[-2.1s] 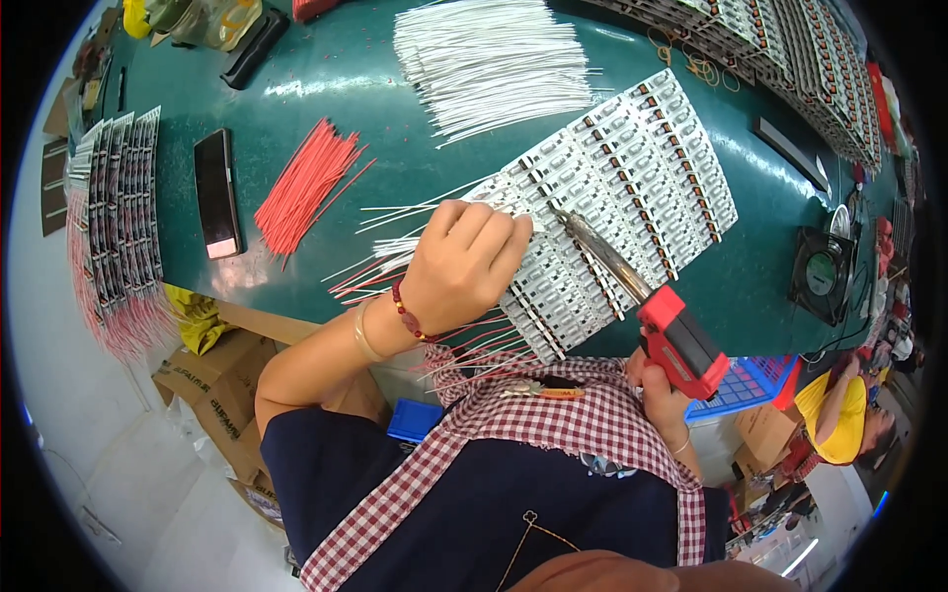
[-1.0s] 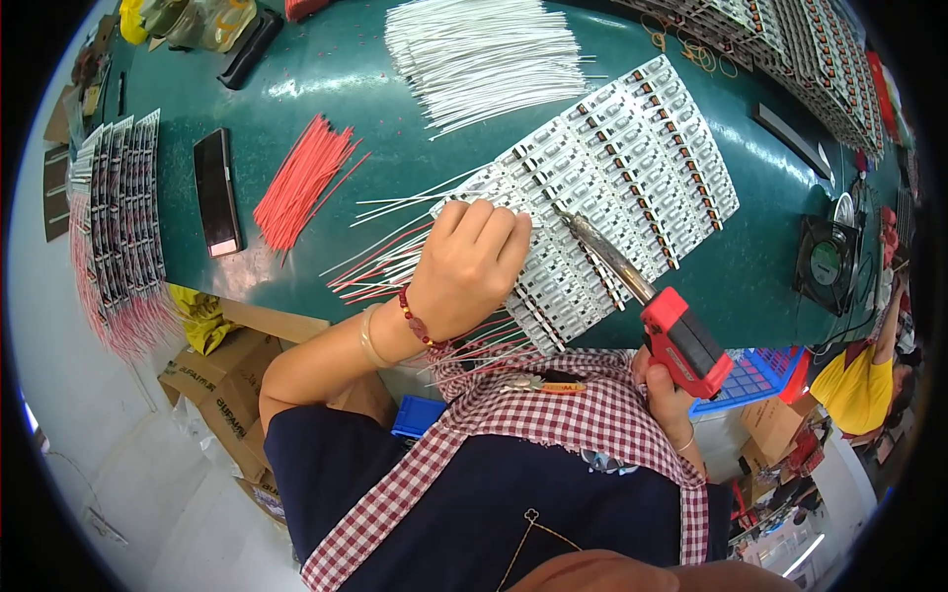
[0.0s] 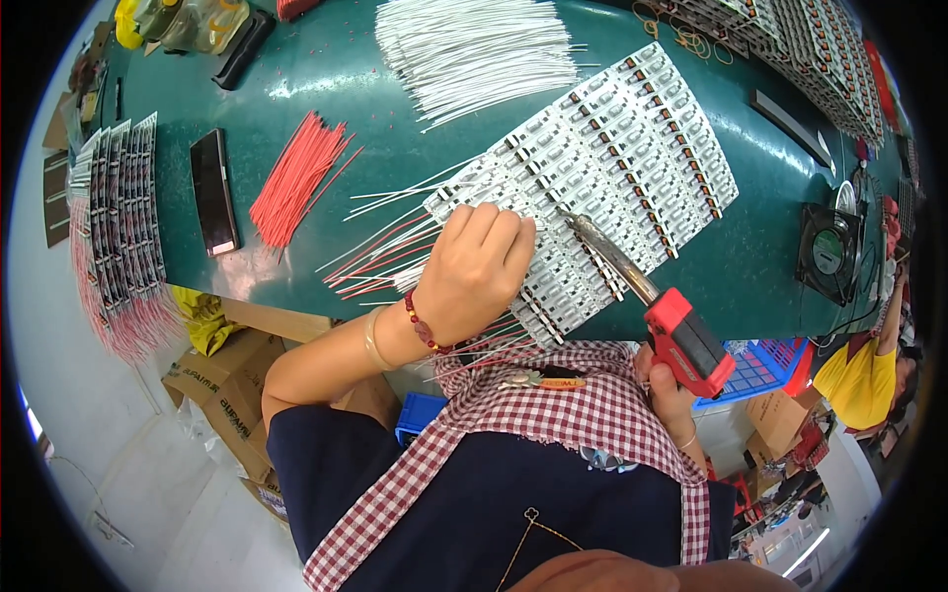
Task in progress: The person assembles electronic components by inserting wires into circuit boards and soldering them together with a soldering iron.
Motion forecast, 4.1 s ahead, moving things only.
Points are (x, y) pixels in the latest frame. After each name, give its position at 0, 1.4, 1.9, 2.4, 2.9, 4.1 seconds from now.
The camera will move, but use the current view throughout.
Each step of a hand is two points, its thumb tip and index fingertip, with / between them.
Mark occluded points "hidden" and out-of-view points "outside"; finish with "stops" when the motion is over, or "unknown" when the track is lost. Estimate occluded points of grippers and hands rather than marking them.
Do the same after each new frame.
red soldering gun: (674, 326) (669, 334) (667, 333) (664, 332) (665, 335) (664, 344)
small bunch of white wires: (410, 275) (417, 275) (419, 279) (417, 277) (425, 285) (438, 297)
left hand: (511, 251)/(528, 224) (513, 257)/(537, 234) (516, 259)/(536, 233) (513, 259)/(536, 234) (526, 272)/(547, 246) (531, 275)/(555, 254)

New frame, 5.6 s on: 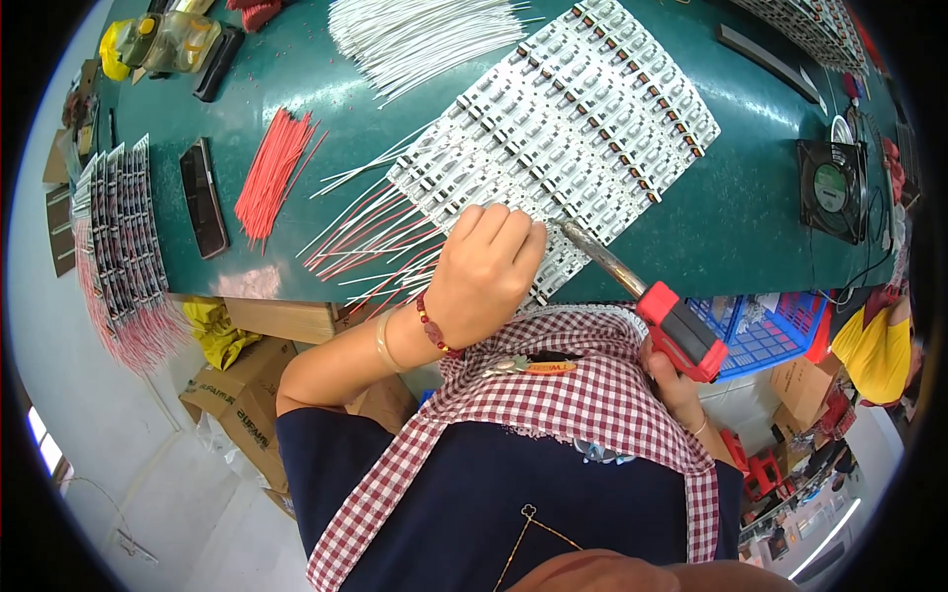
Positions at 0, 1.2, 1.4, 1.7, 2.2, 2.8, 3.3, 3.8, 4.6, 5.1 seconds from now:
red soldering gun: (665, 315) (677, 324) (678, 326) (670, 321) (679, 326) (671, 332) (678, 333) (675, 338) (668, 339) (685, 337)
small bunch of white wires: (424, 269) (415, 268) (430, 285) (433, 281) (433, 276) (445, 287) stops
left hand: (523, 247)/(541, 229) (517, 237)/(532, 224) (523, 255)/(543, 234) (523, 255)/(545, 236) (523, 251)/(542, 238) (535, 262)/(555, 247) (535, 258)/(552, 247) (545, 264)/(560, 255) stops
right hand: (643, 359)/(641, 345) (650, 363)/(645, 350) (651, 363)/(647, 353) (647, 365)/(645, 353) (653, 365)/(648, 357) (650, 370)/(648, 361) (654, 372)/(651, 366) (655, 376)/(653, 369) (648, 376)/(648, 370) (659, 377)/(655, 366)

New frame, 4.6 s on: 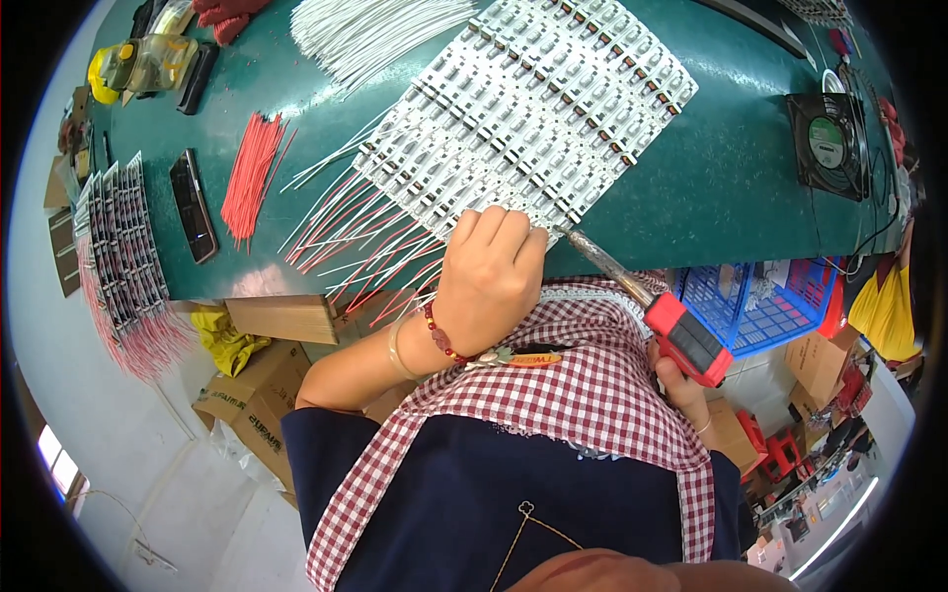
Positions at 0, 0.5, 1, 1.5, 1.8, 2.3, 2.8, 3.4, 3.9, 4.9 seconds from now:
red soldering gun: (671, 321) (689, 318) (725, 283) (725, 270) (737, 259) (742, 225) (751, 223) (751, 221) (748, 218) (749, 213)
small bunch of white wires: (431, 277) (430, 278) (329, 159) (306, 169) (396, 14) hidden hidden hidden hidden hidden
small bunch of red wires: hidden hidden hidden hidden hidden hidden hidden (230, 159) (268, 140) (252, 139)
left hand: (528, 245)/(538, 239) (527, 246)/(537, 239) (333, 190)/(330, 191) (398, 122)/(393, 123) (391, 30)/(383, 26) (274, 145)/(260, 142) (265, 142)/(256, 146) (221, 162)/(232, 127) (287, 148)/(271, 146) (257, 144)/(249, 146)
right hand: (652, 362)/(652, 355) (663, 363)/(658, 351) (709, 334)/(696, 279) (712, 321)/(695, 268) (723, 310)/(704, 259) (739, 274)/(710, 230) (744, 268)/(714, 221) (745, 266)/(714, 221) (743, 263)/(711, 218) (741, 256)/(710, 215)

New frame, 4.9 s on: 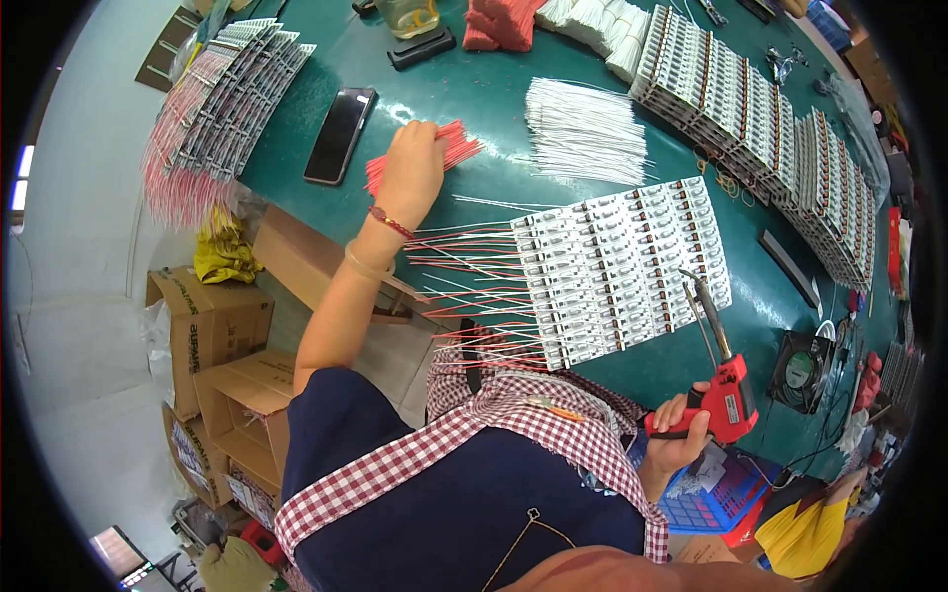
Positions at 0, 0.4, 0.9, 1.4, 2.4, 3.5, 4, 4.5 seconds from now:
red soldering gun: (726, 389) (724, 386) (725, 385) (727, 385) (722, 384) (698, 304) (680, 304) (687, 305)
small bunch of red wires: (443, 136) (450, 144) (431, 116) (478, 161) (478, 157) (599, 334) (613, 335) (611, 325)
left hand: (443, 143)/(436, 139) (457, 158)/(445, 153) (445, 112)/(459, 127) (476, 130)/(493, 121) (477, 141)/(491, 137) (602, 328)/(608, 332) (616, 340)/(617, 339) (606, 331)/(606, 324)

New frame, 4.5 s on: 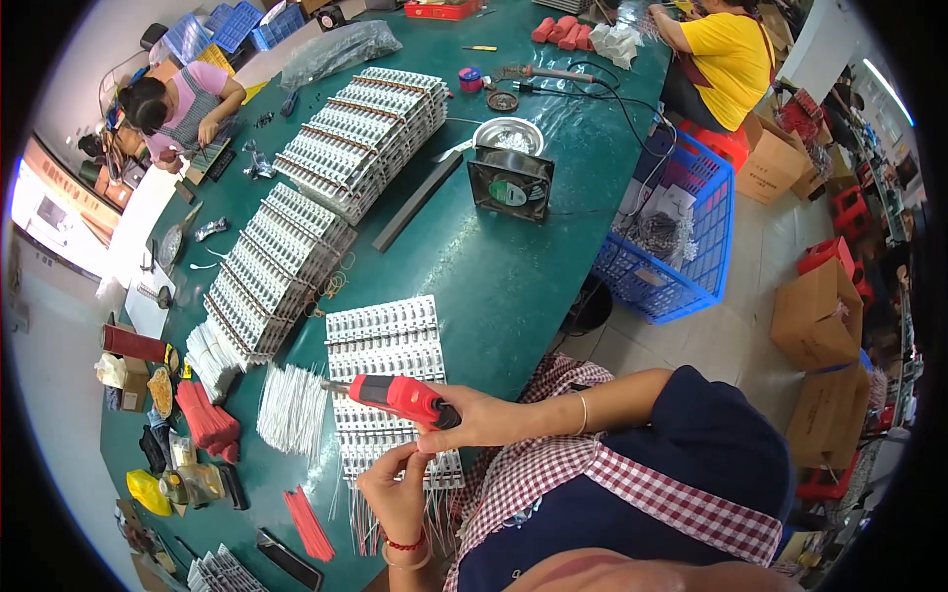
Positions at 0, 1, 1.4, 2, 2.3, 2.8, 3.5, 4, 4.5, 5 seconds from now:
red soldering gun: (391, 395) (392, 428) (392, 425) (393, 434) (430, 385) (410, 317) (415, 349) (397, 355) (385, 360) (355, 399)
small bunch of red wires: (407, 457) (405, 475) (402, 473) (410, 479) (413, 467) (332, 480) (336, 486) (320, 469) (326, 463) (371, 461)
left hand: (424, 450)/(420, 446) (422, 457)/(417, 456) (413, 454)/(411, 448) (419, 459)/(414, 452) (429, 453)/(425, 444) (332, 458)/(329, 453) (344, 469)/(331, 451) (321, 465)/(324, 454) (327, 465)/(333, 453) (377, 457)/(383, 460)
right hand: (422, 452)/(397, 409) (435, 451)/(401, 414) (432, 450)/(402, 408) (441, 447)/(402, 408) (448, 440)/(428, 408) (437, 358)/(414, 338) (436, 398)/(422, 364) (413, 406)/(405, 380) (399, 414)/(412, 409) (383, 454)/(371, 426)

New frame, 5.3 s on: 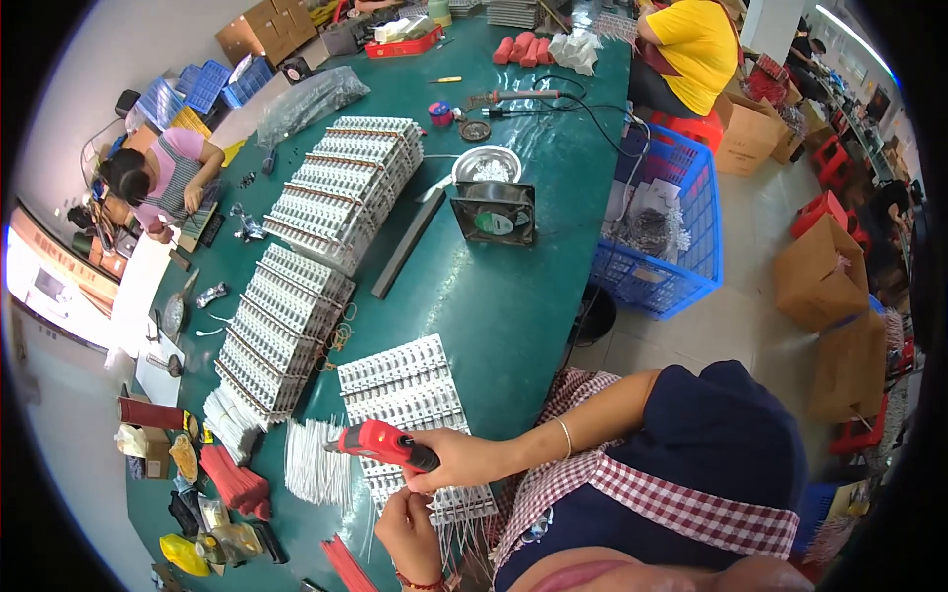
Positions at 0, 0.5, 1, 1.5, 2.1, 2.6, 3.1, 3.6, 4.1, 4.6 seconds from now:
red soldering gun: (378, 441) (385, 443) (393, 468) (398, 479) (410, 491) (387, 476) (393, 446) (396, 450) (398, 433) (427, 424)
small bunch of red wires: (407, 499) (414, 501) (418, 507) (432, 519) (441, 525) (422, 510) (419, 502) (422, 513) (394, 535) (379, 533)
left hand: (414, 496)/(419, 492) (421, 494)/(424, 492) (431, 497)/(431, 493) (442, 506)/(442, 507) (450, 510)/(445, 505) (428, 502)/(429, 491) (430, 488)/(426, 484) (430, 499)/(424, 495) (397, 514)/(391, 508) (387, 506)/(374, 494)
right hand: (411, 488)/(405, 471) (421, 489)/(415, 473) (429, 489)/(399, 460) (441, 502)/(406, 469) (449, 514)/(415, 477) (431, 497)/(396, 472) (429, 483)/(421, 463) (435, 492)/(427, 479) (431, 476)/(428, 466) (448, 450)/(443, 435)

